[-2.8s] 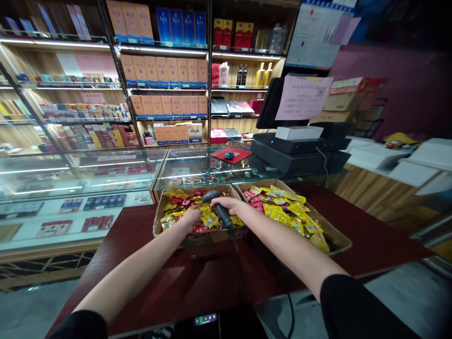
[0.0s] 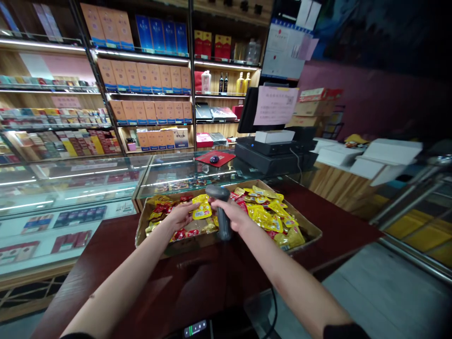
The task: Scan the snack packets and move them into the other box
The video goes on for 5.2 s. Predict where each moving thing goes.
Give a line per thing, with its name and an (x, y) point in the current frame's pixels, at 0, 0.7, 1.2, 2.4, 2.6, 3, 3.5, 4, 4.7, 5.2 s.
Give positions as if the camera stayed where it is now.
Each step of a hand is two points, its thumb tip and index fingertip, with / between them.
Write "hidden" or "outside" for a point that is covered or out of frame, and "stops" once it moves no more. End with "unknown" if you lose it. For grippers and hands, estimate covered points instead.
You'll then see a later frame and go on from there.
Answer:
handheld barcode scanner: (221, 207) (291, 200) hidden (213, 206) (213, 208) (212, 209) (205, 231) (202, 234) (205, 229) (230, 202)
yellow snack packet: (201, 206) (258, 197) hidden hidden hidden hidden hidden hidden hidden hidden
gold foil snack packet: hidden hidden hidden (195, 211) (196, 214) (194, 209) (187, 199) (188, 199) (190, 200) (215, 197)
left hand: (201, 204)/(201, 202) (252, 197)/(250, 197) (181, 202)/(180, 199) (192, 215)/(187, 210) (200, 214)/(197, 209) (195, 209)/(192, 208) (188, 198)/(187, 197) (189, 199)/(187, 197) (191, 201)/(189, 200) (218, 196)/(214, 197)
right hand: (211, 204)/(210, 201) (281, 193)/(279, 191) unknown

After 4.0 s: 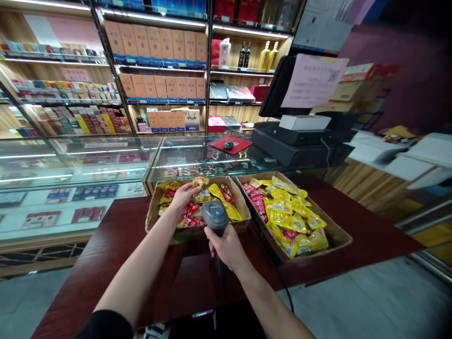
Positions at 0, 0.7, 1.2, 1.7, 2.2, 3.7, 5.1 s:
handheld barcode scanner: (217, 228) (220, 223) (250, 196) (295, 188) (221, 199) (228, 203) (219, 235)
gold foil snack packet: (201, 187) (203, 190) (231, 189) hidden hidden hidden hidden
left hand: (203, 188)/(200, 186) (205, 191)/(202, 189) (236, 188)/(230, 188) (256, 181)/(253, 182) (194, 198)/(193, 195) (207, 195)/(207, 194) (206, 192)/(204, 190)
right hand: (204, 228)/(210, 236) (209, 222)/(210, 220) (240, 189)/(238, 187) (284, 180)/(283, 178) (210, 195)/(210, 195) (222, 198)/(219, 196) (208, 236)/(212, 241)

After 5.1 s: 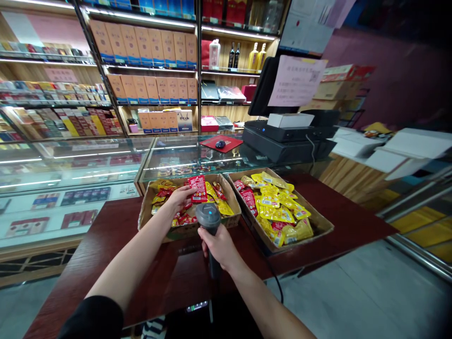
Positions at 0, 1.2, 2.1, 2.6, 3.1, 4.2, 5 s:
handheld barcode scanner: (210, 229) (241, 194) (249, 181) (199, 197) (191, 206) (215, 199) (225, 206)
red snack packet: (198, 189) (219, 186) hidden hidden hidden hidden hidden
red snack packet: hidden hidden hidden hidden hidden (197, 199) (203, 188)
left hand: (198, 190)/(196, 187) (220, 186)/(217, 185) (220, 174)/(218, 176) (179, 191)/(177, 192) (175, 216)/(173, 210) (200, 202)/(198, 199) (206, 186)/(204, 185)
right hand: (198, 230)/(203, 235) (231, 186)/(233, 185) (240, 174)/(241, 173) (190, 193)/(189, 193) (182, 202)/(181, 205) (207, 196)/(204, 192) (218, 199)/(217, 197)

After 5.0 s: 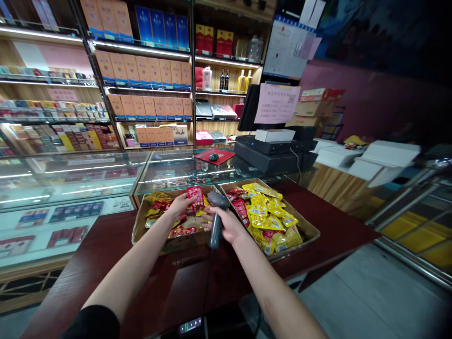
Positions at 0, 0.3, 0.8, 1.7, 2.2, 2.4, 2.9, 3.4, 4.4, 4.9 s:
handheld barcode scanner: (217, 216) (207, 228) (201, 231) (201, 231) (229, 218) (253, 215) (315, 217) (266, 206) (201, 197) (207, 212)
red snack packet: (196, 199) (195, 196) (195, 195) (196, 195) (207, 201) (226, 206) (280, 206) (283, 212) stops
red snack packet: hidden hidden hidden hidden hidden hidden hidden hidden (186, 195) (189, 205)
left hand: (199, 197)/(198, 196) (195, 196)/(195, 194) (195, 195)/(195, 194) (195, 196)/(196, 195) (206, 203)/(207, 200) (229, 208)/(227, 205) (286, 208)/(276, 204) (224, 205)/(220, 203) (185, 196)/(181, 197) (192, 215)/(189, 209)
right hand: (209, 208)/(209, 207) (195, 225)/(199, 230) (188, 229)/(192, 235) (189, 229)/(194, 235) (221, 212)/(221, 208) (246, 209)/(243, 205) (305, 209)/(303, 205) (257, 200)/(254, 196) (192, 193)/(192, 192) (198, 210)/(199, 208)

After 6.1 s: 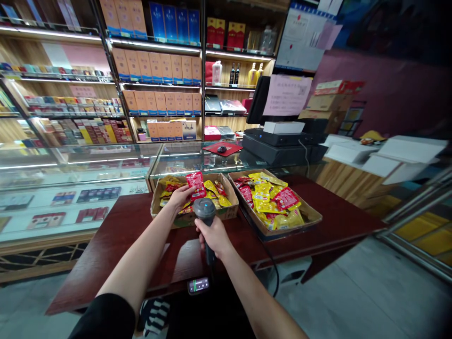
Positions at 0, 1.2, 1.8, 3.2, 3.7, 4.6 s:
handheld barcode scanner: (206, 222) (212, 208) (284, 188) (204, 181) (218, 186) (209, 223)
red snack packet: (196, 185) (198, 183) (262, 183) (277, 189) stops
left hand: (197, 187)/(196, 186) (198, 186)/(198, 185) (262, 181)/(259, 181) (195, 186)/(196, 189) (201, 182)/(199, 182) (198, 186)/(195, 183)
right hand: (195, 220)/(198, 228) (203, 207)/(203, 207) (278, 180)/(278, 181) (197, 183)/(199, 184) (207, 183)/(208, 182) (198, 224)/(200, 229)

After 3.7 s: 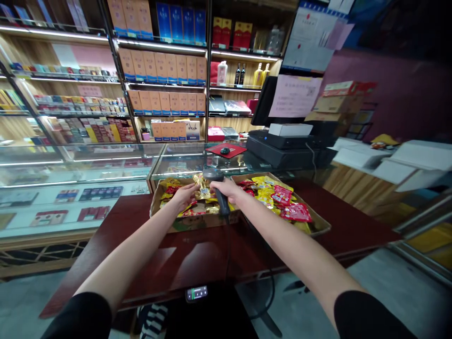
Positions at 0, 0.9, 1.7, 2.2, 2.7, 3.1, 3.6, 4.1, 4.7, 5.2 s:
handheld barcode scanner: (220, 190) (209, 230) (210, 229) (216, 215) (224, 196) (273, 187) (268, 180) (218, 188) (212, 189) (207, 210)
gold foil snack packet: (202, 186) (200, 189) (199, 190) (200, 188) (231, 185) (256, 183) hidden hidden hidden hidden
yellow snack packet: hidden hidden hidden hidden hidden hidden hidden hidden (198, 190) (201, 179)
right hand: (209, 187)/(209, 185) (198, 230)/(199, 235) (200, 228)/(201, 235) (206, 214)/(205, 211) (216, 190)/(214, 188) (265, 181)/(265, 181) (260, 175)/(261, 176) (207, 180)/(208, 179) (203, 183)/(203, 184) (197, 208)/(200, 211)

